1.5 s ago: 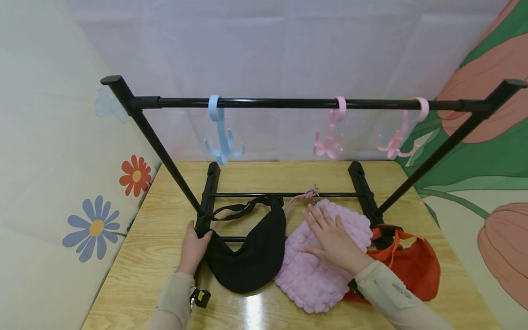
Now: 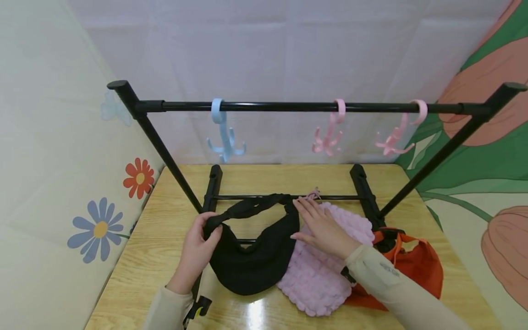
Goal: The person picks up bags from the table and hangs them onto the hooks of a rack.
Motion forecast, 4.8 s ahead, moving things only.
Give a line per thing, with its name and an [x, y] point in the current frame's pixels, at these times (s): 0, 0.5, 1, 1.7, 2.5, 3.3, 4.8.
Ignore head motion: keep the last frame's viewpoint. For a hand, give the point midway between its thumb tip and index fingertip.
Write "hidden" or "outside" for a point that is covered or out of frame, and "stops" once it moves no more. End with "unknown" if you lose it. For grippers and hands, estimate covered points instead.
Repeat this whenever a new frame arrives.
black crescent bag: [256, 263] [258, 260] [260, 259] [260, 257] [258, 246] [256, 237] [253, 241]
left hand: [220, 223] [230, 223] [226, 221] [208, 212] [207, 212] [211, 214] [206, 209]
right hand: [296, 219] [294, 215] [302, 221] [303, 220] [304, 194] [296, 187] [289, 184]

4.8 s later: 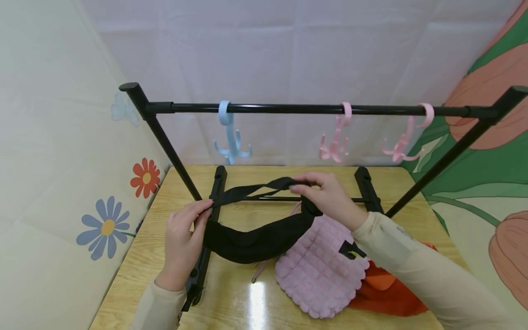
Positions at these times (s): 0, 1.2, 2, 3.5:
black crescent bag: [257, 241] [252, 232] [246, 227] [237, 215]
left hand: [212, 209] [202, 193] [194, 184] [184, 175]
right hand: [294, 185] [289, 166] [281, 151] [262, 129]

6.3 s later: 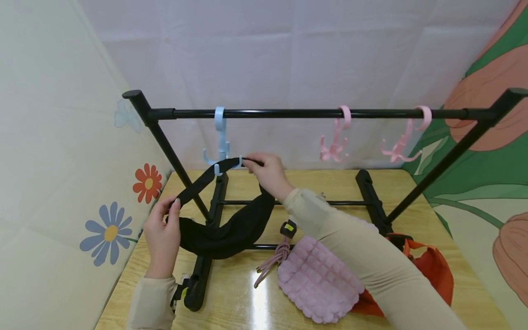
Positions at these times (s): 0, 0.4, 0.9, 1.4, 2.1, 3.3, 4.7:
black crescent bag: [231, 235] [230, 239] [240, 244] stops
left hand: [175, 201] [175, 206] [189, 213] [195, 216] [194, 226] [206, 238] [217, 241]
right hand: [243, 160] [238, 168] [247, 188] [260, 194] [275, 207] [294, 210] [300, 216]

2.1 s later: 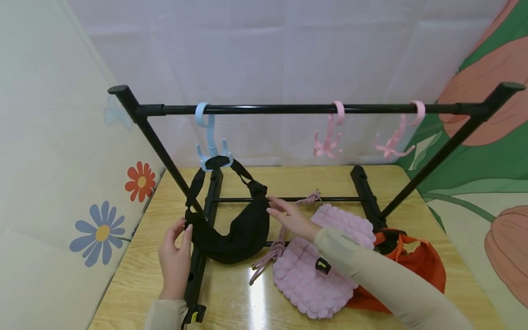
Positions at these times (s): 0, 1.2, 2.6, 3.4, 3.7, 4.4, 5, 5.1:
left hand: [187, 225] [200, 237] [211, 240] [223, 241] [226, 241] [238, 240] [257, 245] [261, 245]
right hand: [270, 204] [289, 207] [295, 213] [302, 223] unknown

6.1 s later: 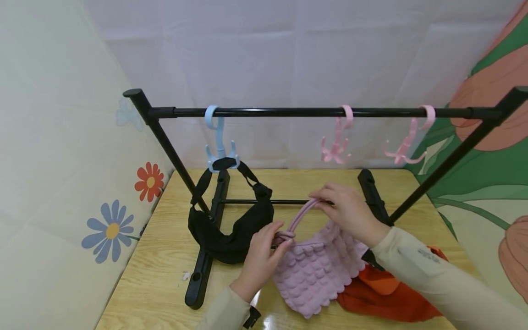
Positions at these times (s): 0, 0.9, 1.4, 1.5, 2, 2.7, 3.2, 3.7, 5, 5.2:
pink quilted handbag: [318, 265] [314, 255] [309, 249] [308, 248] [310, 249] [314, 242] [316, 239] [318, 235] [325, 223] [325, 222]
left hand: [290, 234] [287, 230] [276, 214] [275, 213] [273, 209] [273, 201] [275, 195] [277, 188] [287, 173] [289, 172]
right hand: [315, 203] [325, 199] [337, 203] [338, 203] [348, 213] [364, 203] [366, 191] [366, 183] [369, 160] [368, 159]

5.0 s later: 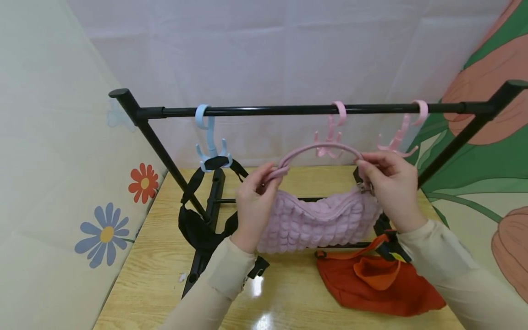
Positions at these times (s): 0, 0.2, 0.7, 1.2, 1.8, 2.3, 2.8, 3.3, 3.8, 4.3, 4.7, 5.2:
left hand: [280, 172] [283, 171] [284, 170] [285, 170] [286, 170] [288, 170] [287, 171] [288, 173] [289, 175] [289, 179] [289, 183] [288, 189]
right hand: [363, 158] [362, 156] [360, 154] [357, 152] [357, 150] [357, 149] [355, 151] [355, 150] [354, 148] [352, 150] [351, 153] [348, 162]

